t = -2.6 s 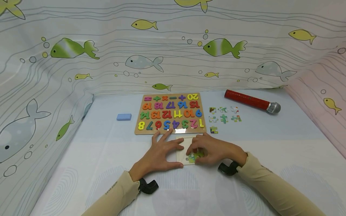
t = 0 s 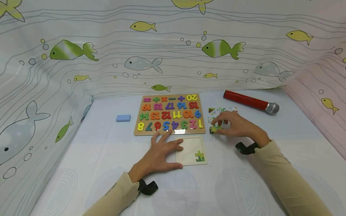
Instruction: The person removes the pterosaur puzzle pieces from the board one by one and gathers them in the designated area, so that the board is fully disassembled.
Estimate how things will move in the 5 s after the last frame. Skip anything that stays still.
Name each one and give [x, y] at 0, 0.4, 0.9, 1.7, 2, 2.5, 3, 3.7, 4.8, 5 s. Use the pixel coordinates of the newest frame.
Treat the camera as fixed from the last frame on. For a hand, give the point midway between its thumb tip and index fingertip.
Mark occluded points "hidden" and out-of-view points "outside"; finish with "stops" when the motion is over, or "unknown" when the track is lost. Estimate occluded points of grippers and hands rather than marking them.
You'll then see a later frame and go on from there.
green jigsaw edge piece: [216, 128] [222, 125] [224, 128] [225, 129] stops
right hand: [212, 129] [218, 126] [220, 130] [221, 131] [220, 130] [212, 135] [202, 146] [195, 159] stops

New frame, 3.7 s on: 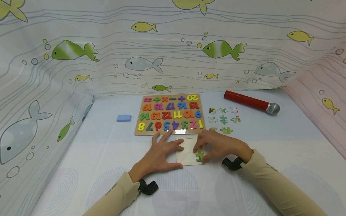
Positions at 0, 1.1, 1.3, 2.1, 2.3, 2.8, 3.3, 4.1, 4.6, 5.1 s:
green jigsaw corner piece: [200, 156] [200, 156] [200, 156] [201, 156] [201, 157] [200, 156] [200, 156] [212, 137] [222, 130] [231, 126]
right hand: [195, 159] [196, 160] [196, 161] [196, 161] [196, 161] [196, 160] [196, 161] [208, 140] [218, 133] [228, 128]

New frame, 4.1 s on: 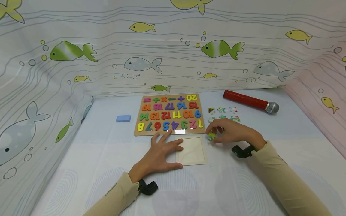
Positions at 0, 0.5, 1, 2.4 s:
green jigsaw corner piece: [211, 137] [221, 130] [230, 126] [238, 128]
right hand: [207, 139] [217, 133] [227, 127] [234, 131]

